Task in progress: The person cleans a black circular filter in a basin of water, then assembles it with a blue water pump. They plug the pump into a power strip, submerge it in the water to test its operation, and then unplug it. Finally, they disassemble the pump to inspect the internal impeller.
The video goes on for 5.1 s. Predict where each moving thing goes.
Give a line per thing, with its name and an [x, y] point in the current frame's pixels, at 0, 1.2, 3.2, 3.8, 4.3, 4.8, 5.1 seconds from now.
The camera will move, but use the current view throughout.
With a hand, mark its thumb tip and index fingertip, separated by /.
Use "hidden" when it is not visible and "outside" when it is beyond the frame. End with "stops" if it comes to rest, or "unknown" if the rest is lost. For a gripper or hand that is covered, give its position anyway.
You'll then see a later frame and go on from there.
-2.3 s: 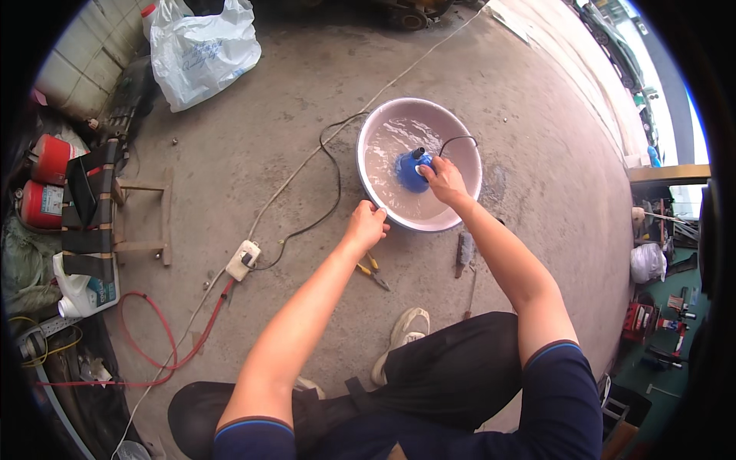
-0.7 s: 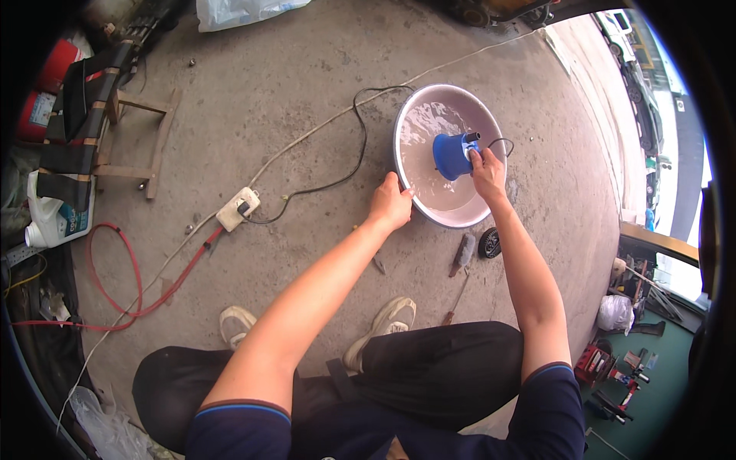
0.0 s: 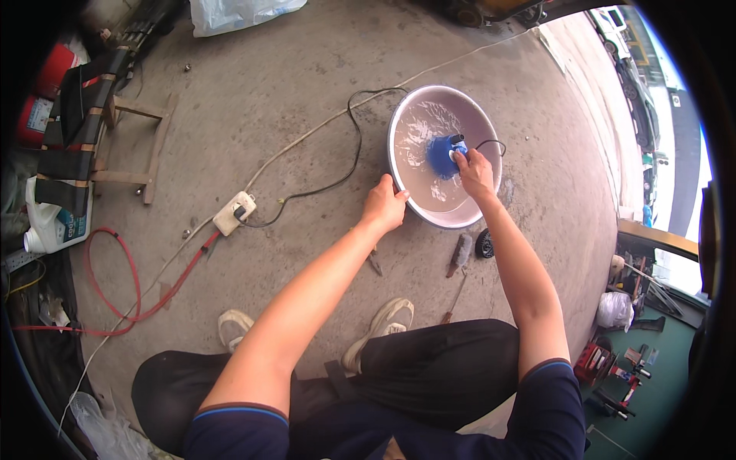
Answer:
right hand: [456, 152]/[466, 162] [441, 164]/[459, 158] [431, 168]/[451, 156] [431, 169]/[452, 157] [431, 170]/[455, 148] stops

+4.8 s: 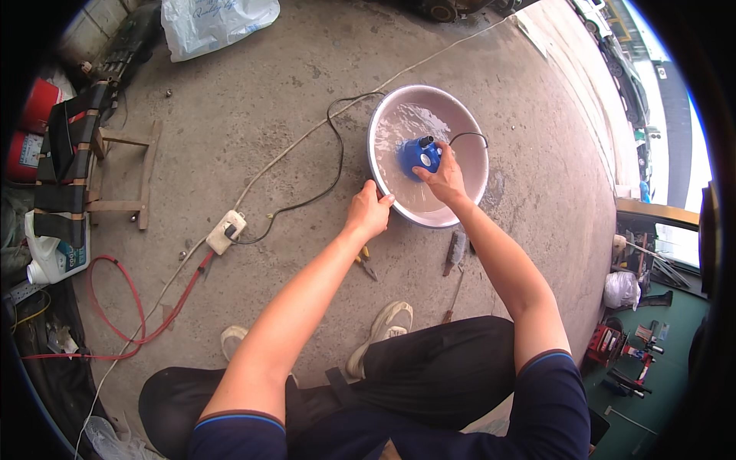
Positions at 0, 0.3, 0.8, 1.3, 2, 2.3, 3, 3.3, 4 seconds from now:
left hand: [392, 197]/[381, 195] [393, 196]/[382, 194] [392, 196]/[381, 194] [392, 196]/[381, 195] [392, 195]/[382, 197] [391, 195]/[381, 197] [322, 209]/[312, 191] [215, 244]/[204, 222] [210, 259]/[207, 232]
right hand: [416, 170]/[438, 143] [419, 170]/[438, 144] [428, 160]/[435, 151] [430, 156]/[429, 155] [438, 158]/[432, 165] [430, 153]/[439, 156] [420, 167]/[441, 152] [425, 165]/[445, 147] [442, 176]/[440, 183]

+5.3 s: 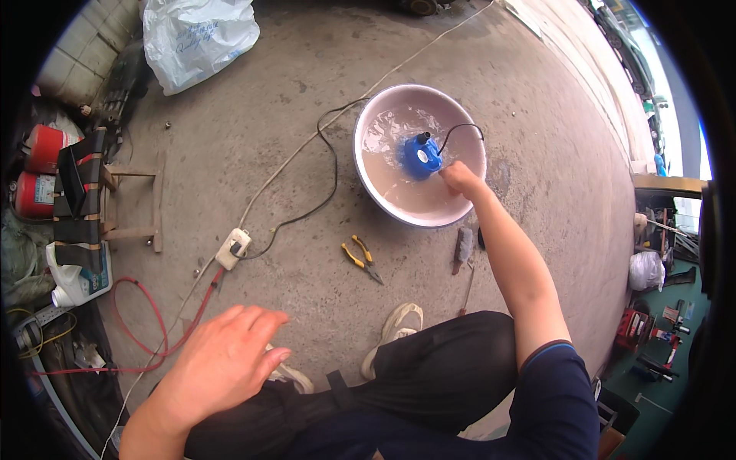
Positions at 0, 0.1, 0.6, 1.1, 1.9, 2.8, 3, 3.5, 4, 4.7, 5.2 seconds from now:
blue water pump: [421, 156] [421, 156] [421, 156] [421, 156] [421, 156] [421, 156] [421, 156] [421, 156] [421, 156] [456, 140] [497, 136]
white power strip: [232, 248] [232, 248] [232, 248] [232, 248] [232, 248] [232, 248] [232, 248] [233, 243] [173, 271] [182, 257] [182, 257]
left hand: [287, 356]/[282, 322] [284, 357]/[278, 323] [285, 354]/[279, 322] [281, 355]/[275, 324] [282, 354]/[275, 324] [232, 284]/[209, 253] [243, 268]/[219, 241] [239, 254]/[231, 240] [195, 296]/[176, 269] [420, 214]/[412, 171] [490, 155]/[480, 119]
right hand: [440, 176]/[445, 183] [429, 179]/[433, 188] [443, 117]/[433, 131] [450, 140]/[444, 150] [443, 110]/[433, 121] [447, 142]/[445, 120] [283, 233]/[301, 224] [226, 259]/[236, 261] [374, 230]/[388, 224] [475, 128]/[450, 130] [526, 137]/[482, 125]

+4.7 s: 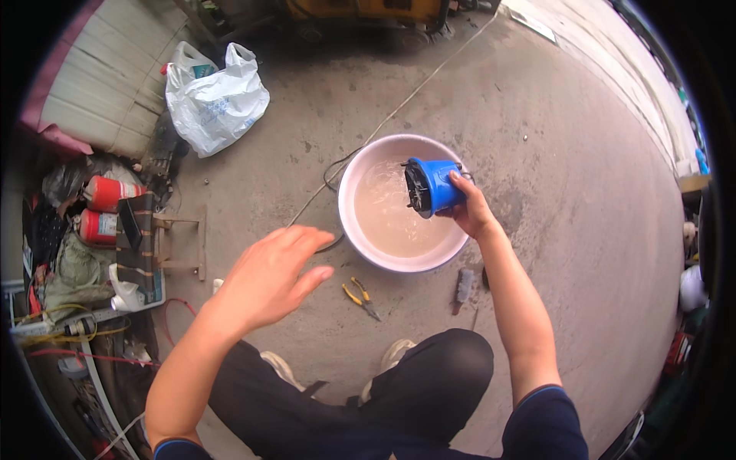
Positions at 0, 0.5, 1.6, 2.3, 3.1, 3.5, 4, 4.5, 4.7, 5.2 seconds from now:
blue water pump: [435, 187] [445, 186] [415, 193] [419, 194] [414, 197] [413, 200] [419, 199] [423, 197] [424, 197] [418, 192]
left hand: [328, 275]/[328, 241] [419, 214]/[416, 176] [399, 223]/[399, 201] [399, 222]/[400, 200] [394, 214]/[394, 204] [391, 217]/[391, 209] [392, 214]/[393, 206] [396, 220]/[404, 204] [400, 230]/[405, 210] [401, 228]/[402, 207]
right hand: [452, 173]/[438, 176] [488, 179]/[443, 174] [453, 198]/[422, 179] [454, 200]/[424, 180] [454, 196]/[424, 175] [453, 198]/[428, 180] [463, 198]/[433, 179] [467, 200]/[435, 177] stops

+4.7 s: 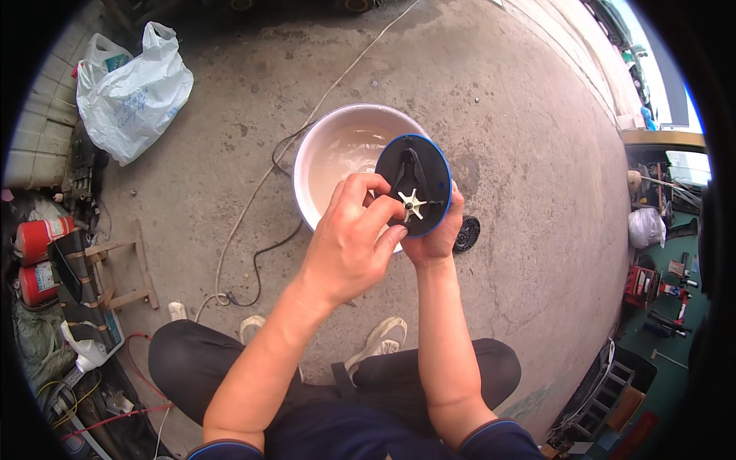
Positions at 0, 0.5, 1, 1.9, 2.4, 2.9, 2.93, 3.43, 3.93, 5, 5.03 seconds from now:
blue water pump: [413, 185] [411, 182] [407, 184] [393, 184] [384, 180] [382, 181] [381, 179] [374, 185] [362, 188] [425, 198] [428, 201]
black round slotted filter cover: [467, 233] [467, 233] [467, 233] [467, 233] [467, 233] [467, 233] [467, 233] [467, 233] [467, 233] [520, 233] [520, 236]
left hand: [394, 229]/[399, 206] [393, 225]/[395, 203] [391, 227]/[392, 202] [333, 199]/[327, 164] [340, 203]/[338, 173] [344, 202]/[347, 176] [343, 201]/[347, 176] [308, 171]/[335, 175] [341, 167]/[372, 157] [387, 154]/[426, 159] [388, 156]/[427, 161]
right hand: [457, 182]/[414, 155] [456, 180]/[414, 156] [452, 178]/[412, 155] [393, 194]/[423, 170] [386, 205]/[406, 163] [382, 206]/[403, 163] [382, 206]/[403, 163] [417, 182]/[387, 171] [402, 178]/[406, 169] [566, 231]/[510, 189] [567, 235]/[508, 190]

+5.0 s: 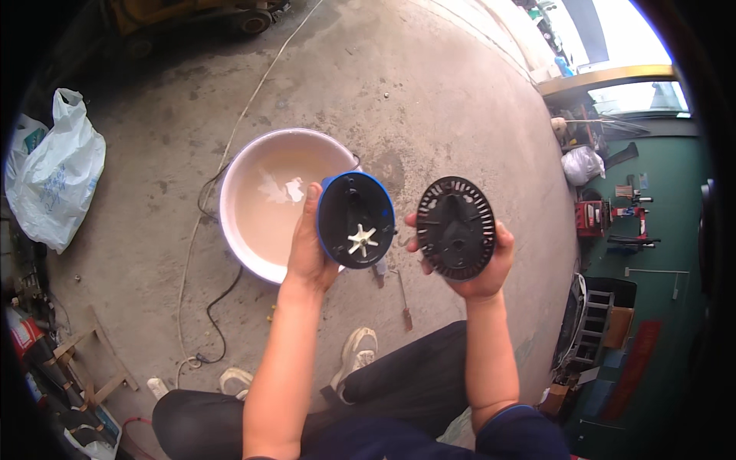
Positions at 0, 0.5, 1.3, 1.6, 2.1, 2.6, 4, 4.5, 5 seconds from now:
blue water pump: [354, 220] [332, 214] [340, 210] [342, 212] [346, 220] [355, 217] [366, 224] [359, 224] [354, 223]
black round slotted filter cover: [455, 228] [440, 226] [442, 213] [429, 218] [394, 219] [415, 224] [421, 223] [443, 219] [460, 217]
left hand: [303, 186]/[344, 179] [279, 192]/[321, 175] [294, 194]/[329, 174] [298, 194]/[334, 176] [323, 203]/[346, 190] [343, 208]/[322, 190] [360, 213]/[325, 193] [318, 204]/[340, 200] [297, 204]/[344, 184]
right hand: [503, 216]/[432, 186] [497, 214]/[414, 184] [489, 203]/[425, 174] [451, 234]/[440, 177] [379, 261]/[427, 179] [399, 270]/[431, 180] [412, 271]/[430, 184] [474, 251]/[447, 186] [520, 223]/[442, 175]

